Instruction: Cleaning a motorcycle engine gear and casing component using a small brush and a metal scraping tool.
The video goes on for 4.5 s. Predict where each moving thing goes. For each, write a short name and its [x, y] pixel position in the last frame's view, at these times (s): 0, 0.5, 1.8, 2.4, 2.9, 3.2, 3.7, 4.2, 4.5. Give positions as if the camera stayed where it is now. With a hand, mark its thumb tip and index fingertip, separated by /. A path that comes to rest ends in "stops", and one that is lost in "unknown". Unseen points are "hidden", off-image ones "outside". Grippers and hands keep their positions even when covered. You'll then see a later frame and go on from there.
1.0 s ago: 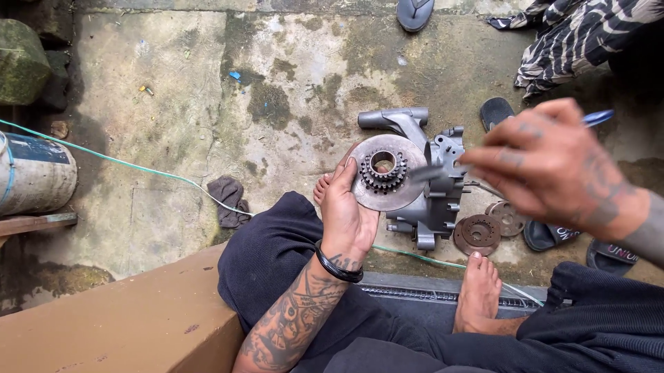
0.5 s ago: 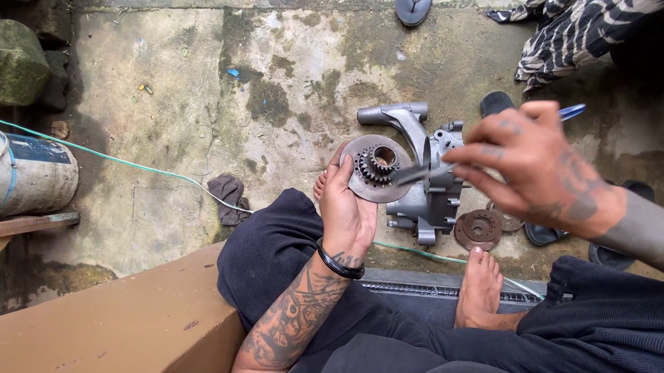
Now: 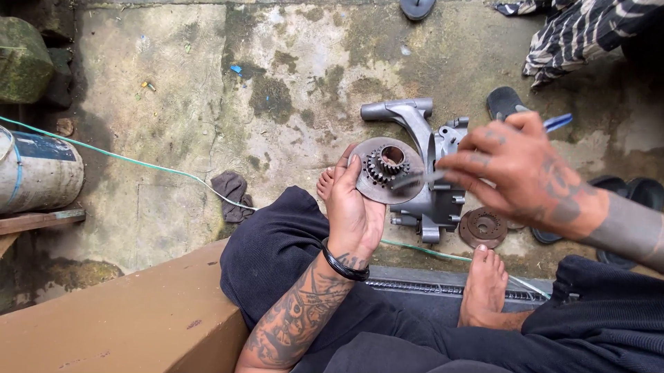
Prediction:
round metal disc with central gear: [389, 170] [393, 173] [397, 171] [395, 172] [395, 175] [395, 176] [396, 179] [401, 182] [402, 180]
toothbrush with blue handle: [482, 154] [514, 120] [486, 166] [468, 176] [513, 127] [515, 111] [486, 149] [489, 143] [481, 163]
left hand: [353, 160]/[354, 139] [367, 160]/[366, 137] [369, 157]/[372, 132] [367, 155]/[371, 134] [365, 158]/[372, 135] [366, 160]/[373, 138] [369, 162]/[373, 141] [376, 164]/[380, 141] [376, 164]/[382, 142]
right hand: [453, 176]/[442, 161] [478, 137]/[472, 130] [466, 162]/[473, 163] [446, 178]/[456, 173] [465, 148]/[464, 139] [478, 133]/[477, 124] [457, 176]/[455, 165] [463, 165]/[462, 155] [454, 186]/[454, 170]

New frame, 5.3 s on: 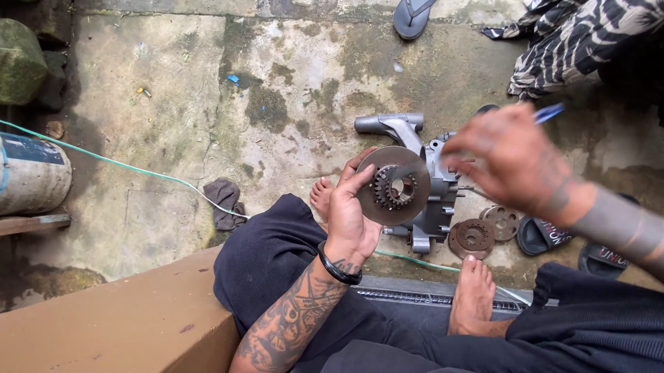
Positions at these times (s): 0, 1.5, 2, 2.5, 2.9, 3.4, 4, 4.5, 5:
round metal disc with central gear: [393, 185] [410, 191] [404, 190] [404, 190] [401, 192] [405, 197] [381, 173] [382, 170] [395, 178]
toothbrush with blue handle: [477, 144] [484, 165] [479, 172] [493, 153] [482, 171] [495, 166] [476, 186] [496, 184] [509, 164]
left hand: [369, 171]/[372, 147] [381, 175]/[389, 162] [375, 175]/[383, 161] [379, 175]/[389, 164] [378, 177]/[389, 165] [376, 180]/[392, 167] [339, 163]/[361, 149] [338, 164]/[360, 149] [356, 167]/[373, 158]
right hand: [447, 159]/[448, 147] [458, 172]/[461, 171] [465, 179]/[461, 178] [463, 173]/[460, 164] [462, 181]/[456, 178] [471, 183]/[462, 182] [457, 194]/[452, 184] [469, 188]/[478, 189] [477, 162]/[488, 167]

